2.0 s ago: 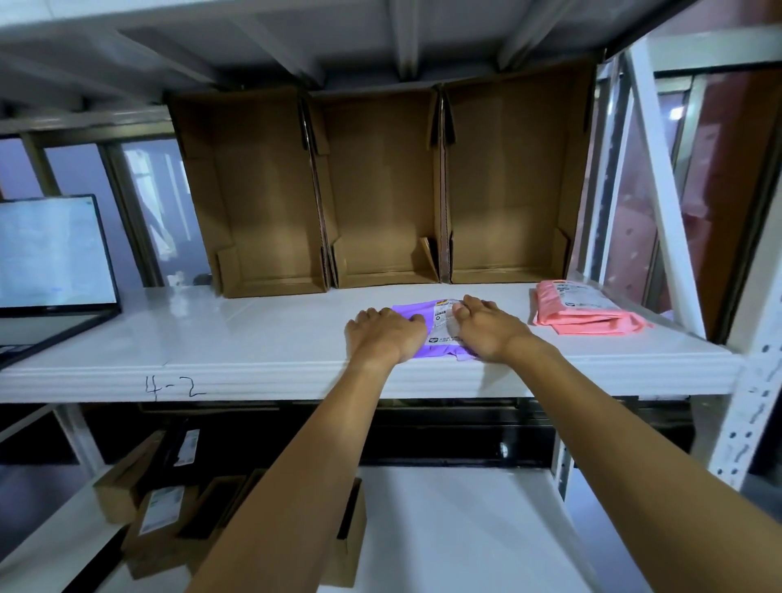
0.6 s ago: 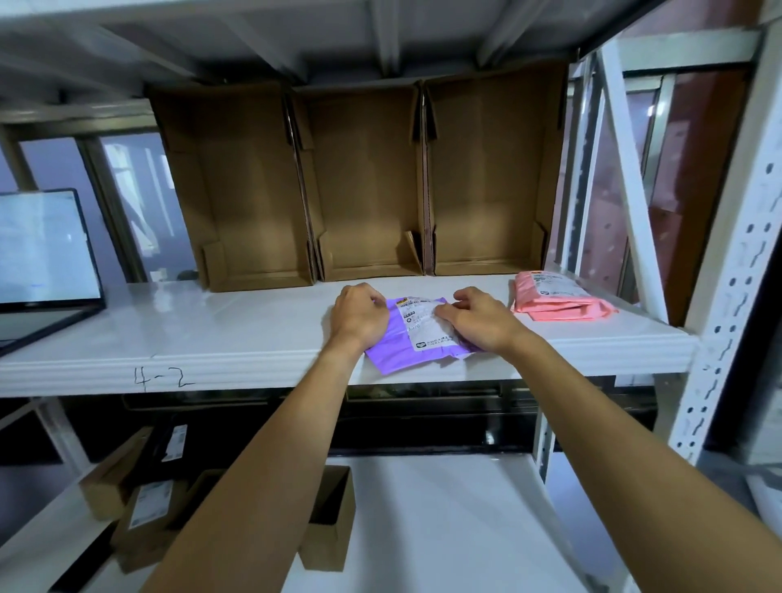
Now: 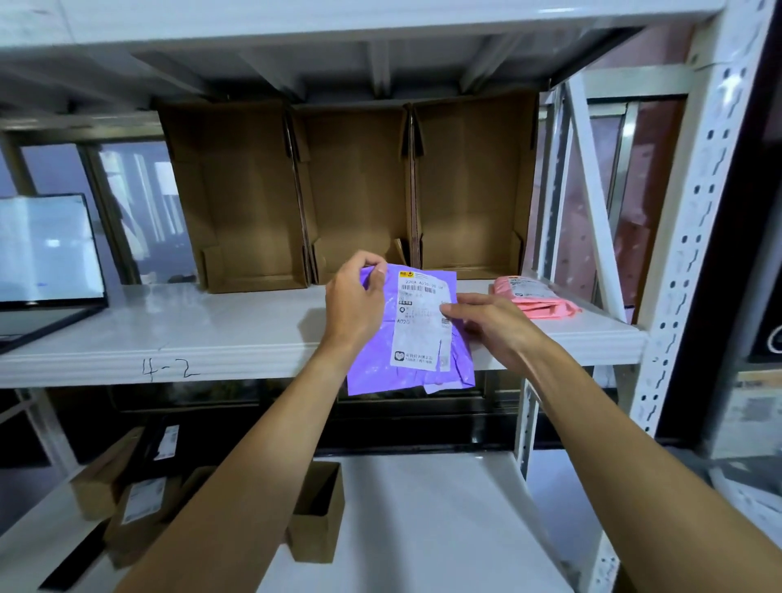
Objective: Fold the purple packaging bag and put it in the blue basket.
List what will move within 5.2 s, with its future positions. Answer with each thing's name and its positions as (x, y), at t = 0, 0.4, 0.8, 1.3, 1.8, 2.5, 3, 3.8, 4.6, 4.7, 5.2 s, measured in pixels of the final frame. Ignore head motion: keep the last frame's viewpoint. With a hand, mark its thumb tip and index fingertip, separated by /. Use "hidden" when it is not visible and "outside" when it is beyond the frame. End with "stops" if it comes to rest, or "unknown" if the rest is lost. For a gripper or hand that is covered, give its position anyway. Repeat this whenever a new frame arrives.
purple packaging bag with white label: (409, 330) (424, 364) (430, 437) (451, 506) outside outside outside outside outside outside outside
left hand: (378, 267)/(385, 271) (388, 319)/(389, 320) (378, 381)/(386, 400) (404, 456)/(398, 481) (419, 546)/(414, 580) outside outside outside outside outside outside
right hand: (441, 311)/(439, 308) (464, 348)/(461, 345) (481, 413)/(470, 409) (505, 482)/(500, 487) (517, 590)/outside outside outside outside outside outside outside

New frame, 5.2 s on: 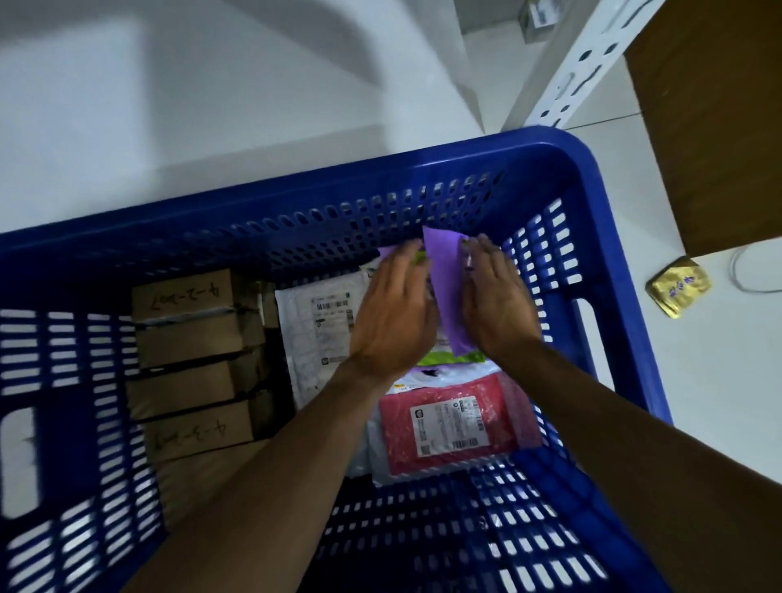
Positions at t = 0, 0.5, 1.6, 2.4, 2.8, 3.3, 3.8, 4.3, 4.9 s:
purple packaging bag with white label: (447, 291) (474, 259) (433, 302) (417, 285) (422, 289) (425, 285) (426, 285) stops
left hand: (427, 286)/(421, 256) (436, 285)/(426, 284) (414, 293)/(418, 302) (444, 296)/(434, 262) (438, 301)/(429, 264) (441, 305)/(425, 263) (436, 304)/(413, 264) (442, 325)/(410, 265) (437, 325)/(410, 260)
right hand: (468, 278)/(475, 241) (478, 292)/(484, 277) (454, 306)/(482, 263) (445, 299)/(452, 255) (441, 293)/(446, 255) (442, 288)/(454, 248) (441, 289)/(456, 250) (432, 294)/(452, 253) (438, 282)/(465, 240)

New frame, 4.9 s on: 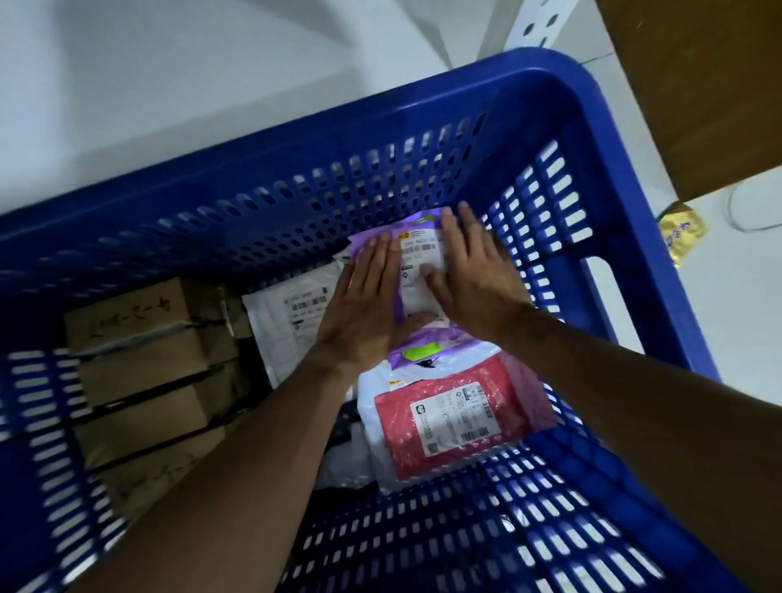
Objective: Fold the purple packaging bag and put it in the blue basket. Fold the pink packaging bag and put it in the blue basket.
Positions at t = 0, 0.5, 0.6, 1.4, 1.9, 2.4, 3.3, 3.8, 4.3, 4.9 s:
purple packaging bag with white label: (415, 274) (420, 269) (424, 271) (423, 266) (418, 275) (396, 275) (515, 274) (515, 274) (515, 274) hidden
left hand: (432, 311)/(392, 242) (434, 273)/(418, 233) (433, 276)/(413, 235) (428, 268)/(414, 231) (417, 279)/(401, 235) (365, 260)/(348, 194) unknown
right hand: (427, 262)/(451, 212) (424, 263)/(431, 231) (423, 265)/(429, 227) (427, 268)/(432, 221) (419, 261)/(431, 218) (408, 254)/(430, 200) unknown

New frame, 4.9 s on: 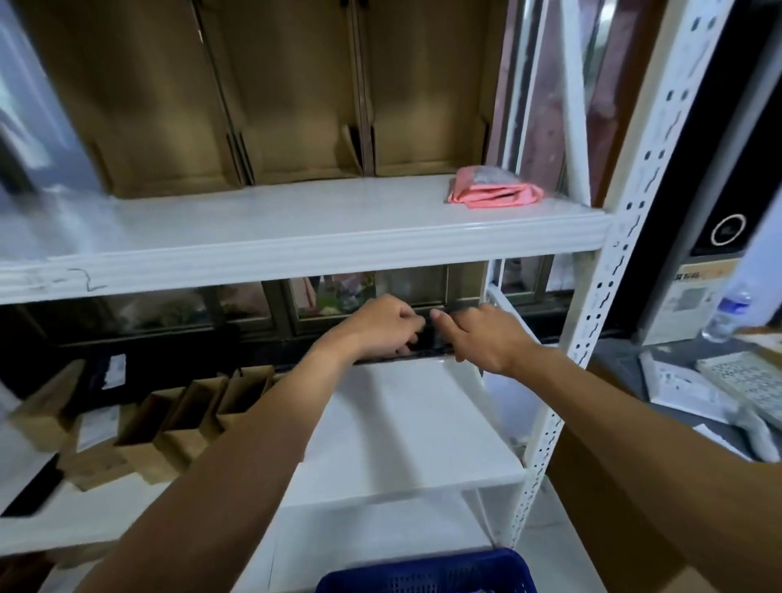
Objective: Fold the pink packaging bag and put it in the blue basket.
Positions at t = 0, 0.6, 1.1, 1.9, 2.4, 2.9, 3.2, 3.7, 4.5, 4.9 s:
pink packaging bag with white label: (491, 182) (491, 182) (473, 175) (468, 168) (361, 197) (356, 212) (354, 216) (360, 215) (359, 212) (360, 206)
left hand: (423, 318)/(420, 336) (433, 170)/(437, 193) (453, 183)/(453, 175) (427, 173)/(414, 170) (341, 174)/(351, 174) (348, 202)/(353, 208) (344, 207)/(343, 199) (346, 199)/(348, 187) (339, 202)/(338, 201) (321, 197)/(323, 200)
right hand: (433, 310)/(455, 347) (465, 176)/(477, 205) (478, 190)/(493, 168) (429, 192)/(446, 197) (350, 215)/(353, 214) (359, 186)/(360, 205) (347, 195)/(348, 211) (365, 198)/(360, 199) (368, 203)/(364, 209) (376, 172)/(373, 210)

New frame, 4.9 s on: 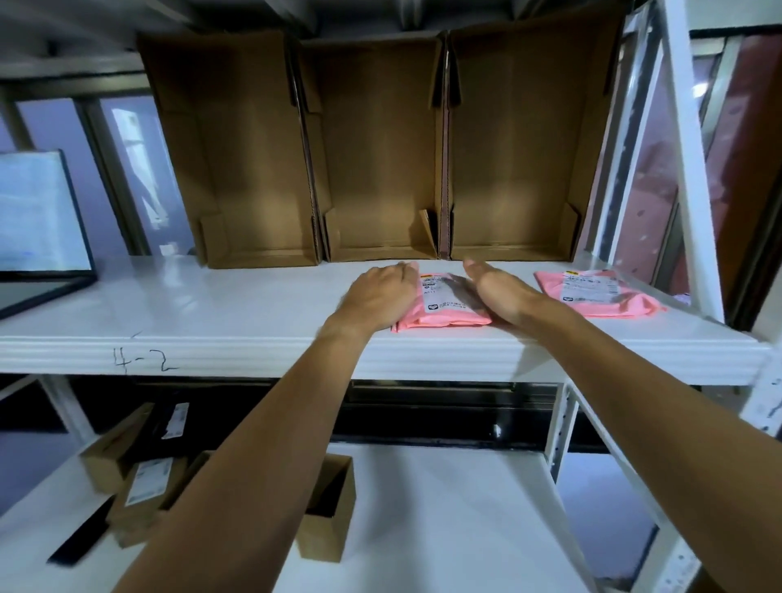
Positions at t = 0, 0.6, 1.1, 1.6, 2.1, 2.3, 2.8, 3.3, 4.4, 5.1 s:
pink packaging bag with white label: (440, 302) (435, 307) (437, 305) (433, 295) (443, 315) (451, 333) (474, 428) outside outside outside
left hand: (397, 283)/(398, 284) (415, 287)/(414, 281) (441, 291)/(444, 283) (424, 273)/(393, 288) (417, 294)/(407, 309) (420, 312)/(409, 312) (446, 421)/(427, 366) (458, 592)/(464, 574) outside outside
right hand: (459, 262)/(451, 300) (434, 287)/(427, 276) (437, 295)/(443, 274) (443, 305)/(451, 272) (459, 327)/(466, 294) (469, 353)/(476, 306) (519, 438)/(527, 373) outside outside outside

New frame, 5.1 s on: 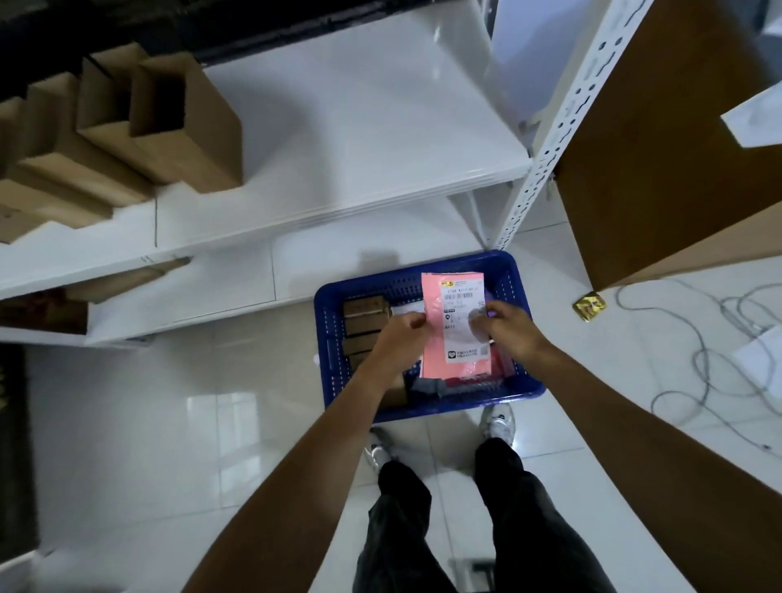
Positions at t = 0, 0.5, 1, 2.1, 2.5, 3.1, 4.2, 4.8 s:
pink packaging bag with white label: (456, 324) (457, 326) (467, 347) (477, 354) (478, 362) (475, 366) stops
left hand: (437, 321)/(447, 326) (436, 319)/(436, 315) (447, 337)/(446, 331) (461, 357)/(459, 355) (460, 365)/(458, 366) (456, 368)/(460, 359) (445, 364)/(446, 367) (461, 358)/(459, 360)
right hand: (469, 318)/(468, 320) (471, 324)/(467, 322) (471, 333)/(468, 332) (488, 344)/(490, 344) (489, 352)/(492, 348) (481, 354)/(486, 353) (474, 354)/(462, 342) (480, 352)/(476, 346)

